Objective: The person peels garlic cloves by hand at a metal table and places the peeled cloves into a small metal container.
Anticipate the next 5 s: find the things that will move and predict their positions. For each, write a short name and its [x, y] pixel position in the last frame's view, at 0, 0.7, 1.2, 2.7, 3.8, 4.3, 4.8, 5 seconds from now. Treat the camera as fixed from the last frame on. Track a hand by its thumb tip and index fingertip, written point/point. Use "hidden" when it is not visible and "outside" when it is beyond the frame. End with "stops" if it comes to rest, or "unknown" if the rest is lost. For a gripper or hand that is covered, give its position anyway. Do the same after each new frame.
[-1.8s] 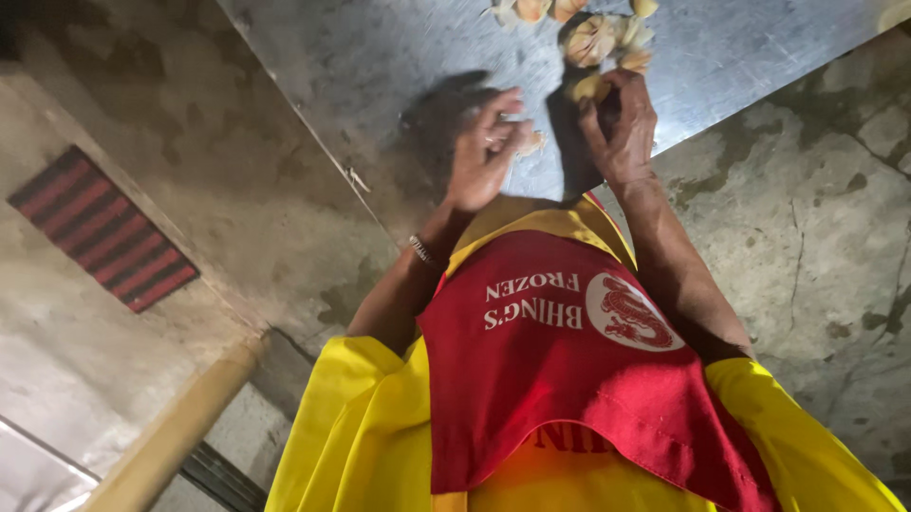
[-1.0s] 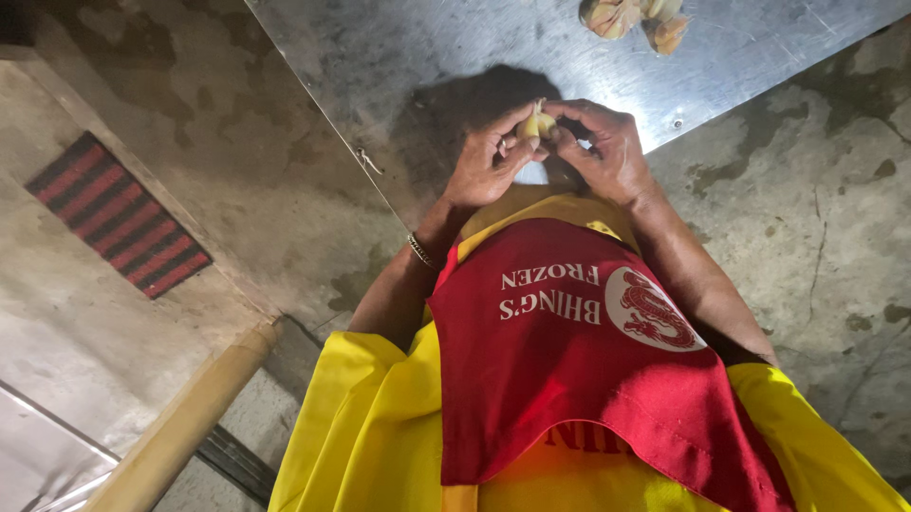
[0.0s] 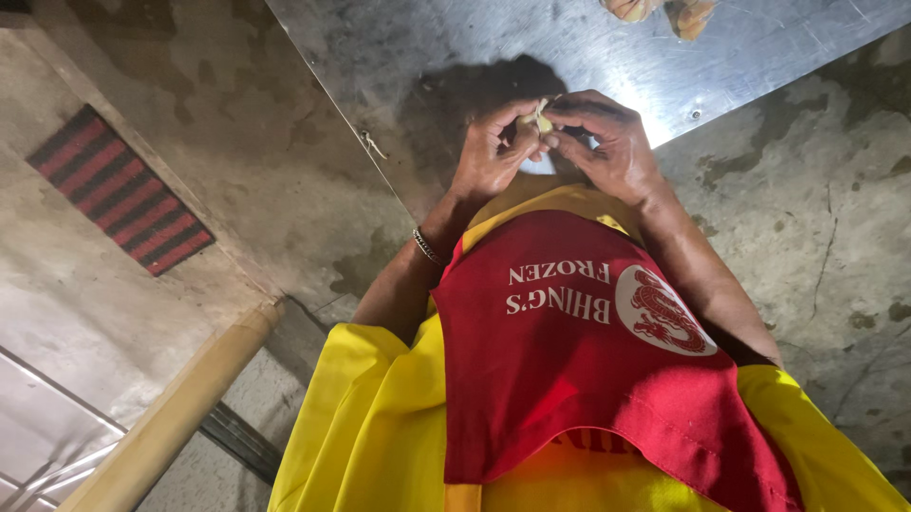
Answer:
small cluster of garlic cloves: [538, 121] [533, 115] [505, 105] [538, 114] [542, 116] [566, 100] [594, 88] [575, 92]
plump peeled garlic clove: hidden [560, 114] [557, 6] hidden hidden hidden hidden hidden
peeled garlic clove: hidden hidden hidden hidden [531, 122] [503, 99] [510, 102] [513, 103]
left hand: [535, 129]/[545, 103] [531, 129]/[538, 99] [506, 114]/[515, 98] [527, 129]/[545, 108] [537, 132]/[540, 113] [503, 93]/[511, 66] outside [565, 103]/[567, 42]
right hand: [544, 141]/[543, 112] [560, 124]/[554, 103] [575, 25]/[562, 21] [555, 123]/[548, 112] [560, 131]/[555, 124] [585, 108]/[585, 109] [617, 86]/[608, 86] [599, 96]/[596, 95]

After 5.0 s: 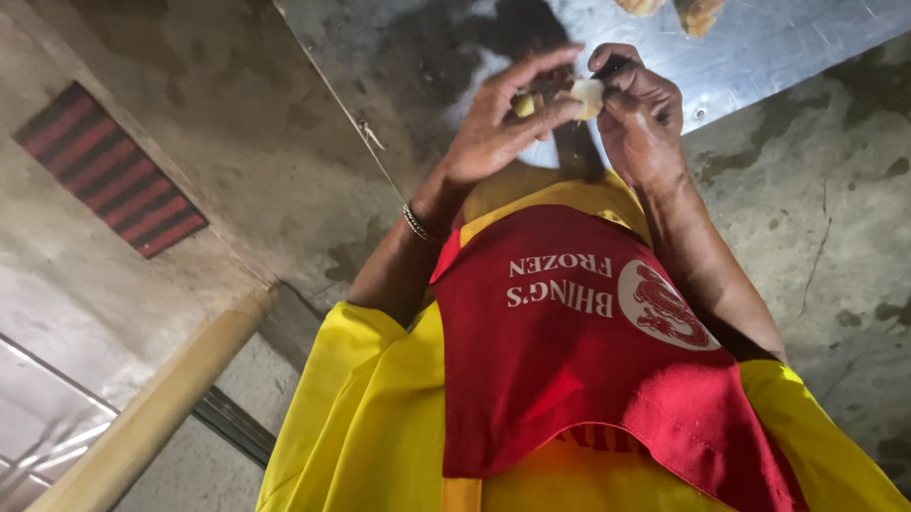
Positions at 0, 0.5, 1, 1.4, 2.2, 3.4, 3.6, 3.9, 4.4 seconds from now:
small cluster of garlic cloves: [587, 98] [548, 102] [548, 109] [549, 114] [563, 122] [561, 131] [557, 133] stops
peeled garlic clove: [524, 105] [507, 111] [506, 113] [505, 112] [512, 129] [510, 132] [510, 132] [507, 132] hidden
left hand: [577, 108]/[582, 47] [547, 107]/[554, 79] [547, 119]/[551, 72] [544, 120]/[551, 76] [542, 119]/[555, 102] [545, 118]/[548, 99] stops
right hand: [610, 103]/[607, 102] [561, 124]/[562, 115] [560, 126]/[559, 118] [560, 133]/[558, 123] [578, 121]/[575, 119] [555, 123]/[556, 104] [560, 122]/[558, 112] [563, 121]/[556, 117] [563, 125]/[558, 121]

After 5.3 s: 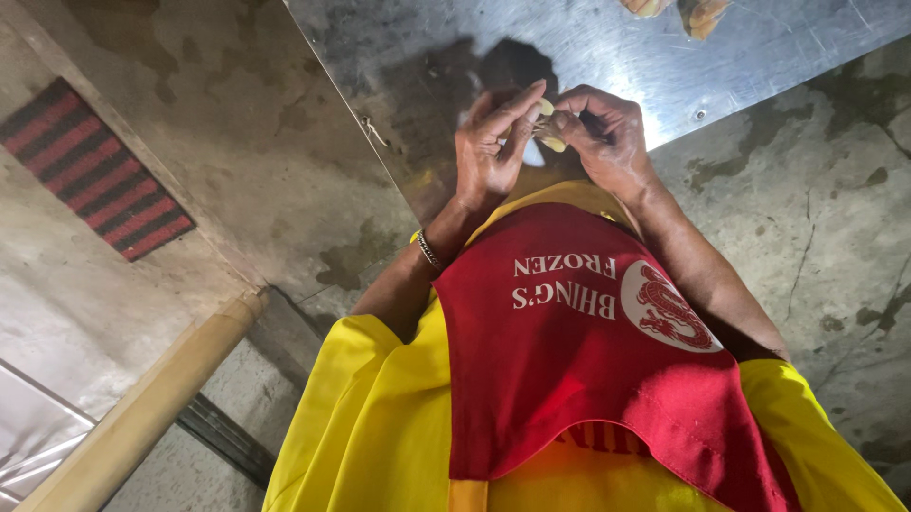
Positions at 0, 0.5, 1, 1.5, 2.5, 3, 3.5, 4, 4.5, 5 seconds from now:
small cluster of garlic cloves: [552, 138] [552, 141] [551, 141] [556, 135] [583, 104] [564, 111] [545, 108] [536, 121] [540, 121] [548, 117]
left hand: [537, 113]/[540, 85] [550, 123]/[543, 91] [539, 111]/[544, 95] [506, 95]/[536, 88] [507, 7]/outside [556, 125]/[563, 85] [534, 120]/[538, 98] [523, 112]/[533, 112] [522, 111]/[532, 114] [519, 114]/[513, 87]
right hand: [558, 115]/[554, 116] [556, 122]/[553, 119] [558, 120]/[550, 118] [560, 116]/[555, 117] [601, 97]/[596, 94] [578, 99]/[565, 90] [555, 122]/[555, 99] [553, 119]/[547, 109] [557, 106]/[551, 107] [562, 102]/[558, 107]

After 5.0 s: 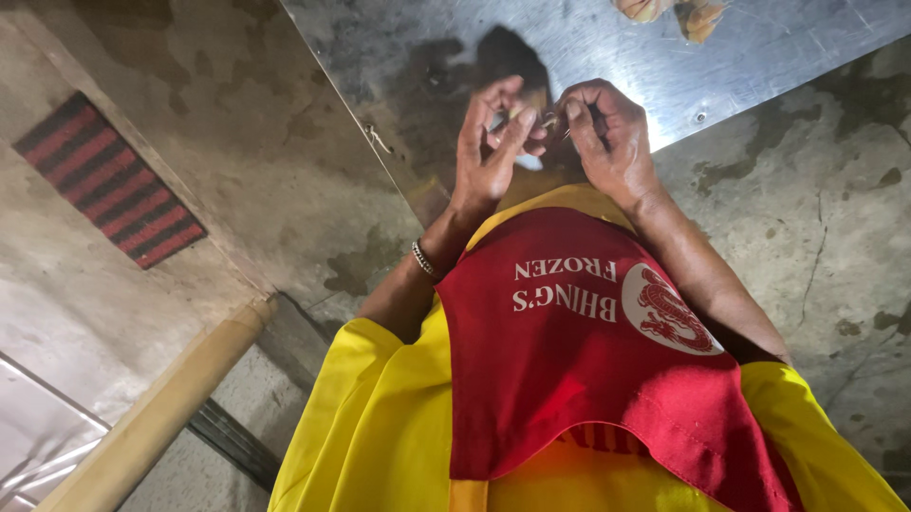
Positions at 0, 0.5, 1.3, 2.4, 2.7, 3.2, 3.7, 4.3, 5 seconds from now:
small cluster of garlic cloves: [555, 121] [570, 112] [555, 103] [549, 120] [555, 111] [541, 117] [538, 113] [543, 124] [546, 117]
left hand: [525, 118]/[520, 91] [492, 107]/[496, 92] [554, 138]/[551, 108] [548, 130]/[554, 102] [558, 162]/[546, 99] [522, 121]/[543, 110] [528, 124]/[534, 97] [533, 132]/[539, 105] [542, 135]/[544, 107]
right hand: [569, 106]/[565, 111] [563, 110]/[571, 80] [557, 113]/[574, 77] [565, 126]/[561, 128] [576, 120]/[572, 121] [573, 123]/[574, 125] [561, 120]/[559, 105] [563, 123]/[558, 127] [557, 135]/[554, 136]

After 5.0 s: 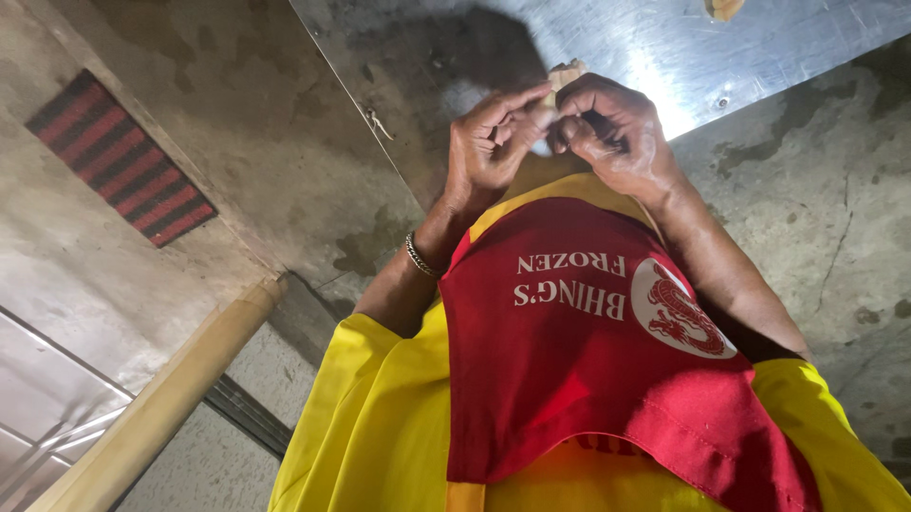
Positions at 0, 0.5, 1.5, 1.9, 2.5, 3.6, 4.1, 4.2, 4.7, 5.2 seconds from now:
small cluster of garlic cloves: [548, 102] [541, 98] [550, 116] [554, 110] [543, 104] [547, 106] [574, 95] [578, 92] [578, 83] [544, 102]
left hand: [544, 122]/[546, 91] [529, 112]/[532, 80] [534, 126]/[544, 113] [551, 133]/[552, 98] [527, 108]/[546, 103] [536, 110]/[545, 104] [491, 71]/[515, 52] [460, 35]/[485, 16] [524, 56]/[517, 22] [537, 119]/[543, 95]
right hand: [560, 122]/[558, 123] [568, 108]/[570, 101] [563, 119]/[559, 113] [573, 111]/[568, 93] [554, 112]/[552, 90] [560, 118]/[553, 98] [577, 103]/[574, 89] [579, 99]/[579, 86] [580, 92]/[582, 73] [562, 110]/[552, 96]

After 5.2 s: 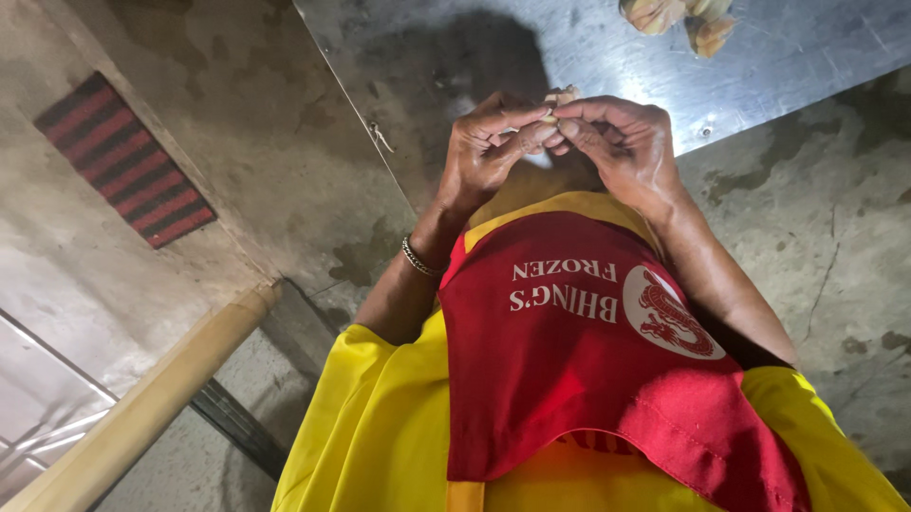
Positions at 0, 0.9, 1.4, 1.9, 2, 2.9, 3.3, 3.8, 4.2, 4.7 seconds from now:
left hand: [541, 134]/[549, 111] [545, 130]/[548, 89] [546, 140]/[552, 111] [536, 127]/[543, 110] [539, 126]/[544, 108] [546, 129]/[552, 106] stops
right hand: [566, 126]/[557, 113] [564, 129]/[558, 134] [570, 129]/[565, 128] [572, 129]/[567, 130] [575, 123]/[570, 124] [571, 127]/[561, 124] [569, 129]/[558, 128] [562, 134]/[553, 134] [561, 131]/[556, 130] [573, 123]/[562, 126]

